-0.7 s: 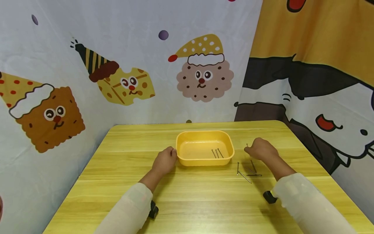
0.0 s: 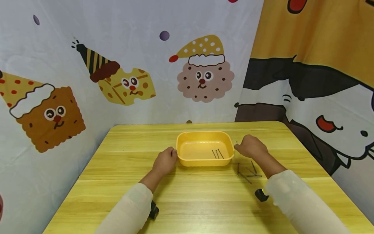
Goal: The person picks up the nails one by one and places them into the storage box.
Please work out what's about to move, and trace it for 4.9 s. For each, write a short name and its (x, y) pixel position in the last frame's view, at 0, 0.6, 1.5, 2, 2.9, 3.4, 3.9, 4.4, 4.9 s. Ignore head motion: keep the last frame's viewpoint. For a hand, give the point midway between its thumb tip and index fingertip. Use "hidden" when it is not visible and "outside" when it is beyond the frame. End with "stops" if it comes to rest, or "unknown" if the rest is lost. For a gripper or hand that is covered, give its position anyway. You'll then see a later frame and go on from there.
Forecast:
dark metal nail: (238, 146) (224, 146) (215, 148) (213, 149) (210, 151) stops
right hand: (241, 150) (228, 149) (218, 151) (215, 153) (214, 154) (214, 157) (214, 159) (213, 155) (218, 150)

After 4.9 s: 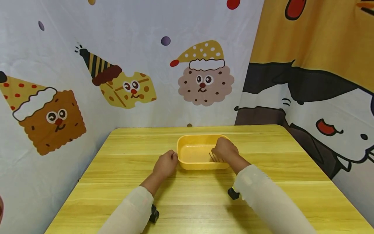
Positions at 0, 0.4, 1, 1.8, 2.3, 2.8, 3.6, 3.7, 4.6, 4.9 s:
dark metal nail: hidden (238, 172) (238, 172) (238, 172) (238, 172) (238, 172) (238, 171) (238, 171) (240, 160) (238, 157)
right hand: (218, 153) (226, 152) (238, 149) (252, 160) (247, 169) (244, 172) (241, 172) (241, 171) (244, 160) (241, 157)

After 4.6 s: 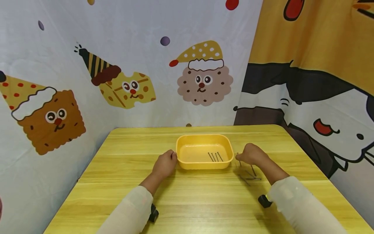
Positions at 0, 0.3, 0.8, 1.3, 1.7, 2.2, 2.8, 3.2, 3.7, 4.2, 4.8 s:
dark metal nail: (239, 159) (236, 156) (230, 155) (224, 153) (221, 153) (217, 153) (213, 154) (211, 154) (209, 156) stops
right hand: (243, 159) (240, 156) (233, 154) (227, 153) (224, 153) (219, 152) (215, 154) (213, 155) (211, 158) stops

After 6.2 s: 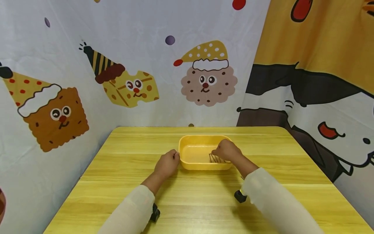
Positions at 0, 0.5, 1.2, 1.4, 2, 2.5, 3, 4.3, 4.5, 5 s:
metal nail: hidden (247, 182) (247, 182) (247, 182) (247, 182) (247, 181) (247, 182) (243, 165) (241, 163) (233, 157)
right hand: (218, 155) (226, 157) (242, 163) (245, 166) (249, 177) (251, 183) (251, 184) (248, 166) (245, 163) (236, 157)

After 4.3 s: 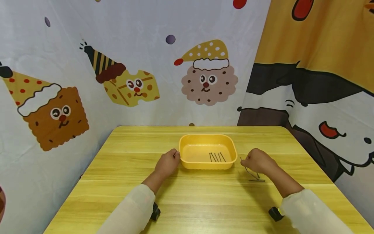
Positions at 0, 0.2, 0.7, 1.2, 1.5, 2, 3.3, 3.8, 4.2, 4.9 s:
metal nail: (244, 164) (242, 163) (234, 157) (223, 153) (219, 153) (215, 152) (207, 156) stops
right hand: (248, 165) (246, 163) (237, 156) (228, 153) (223, 152) (218, 152) (211, 157) (210, 159) (211, 156) (225, 152)

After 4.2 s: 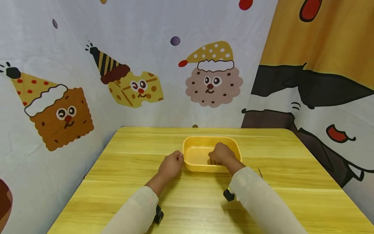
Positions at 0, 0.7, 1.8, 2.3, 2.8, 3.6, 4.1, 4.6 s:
dark metal nail: (261, 173) (261, 173) (261, 173) (261, 173) (262, 176) (263, 174) (260, 175) (252, 162)
right hand: (215, 158) (229, 155) (254, 165) (262, 173) (265, 174) (269, 176) (266, 175) (255, 163)

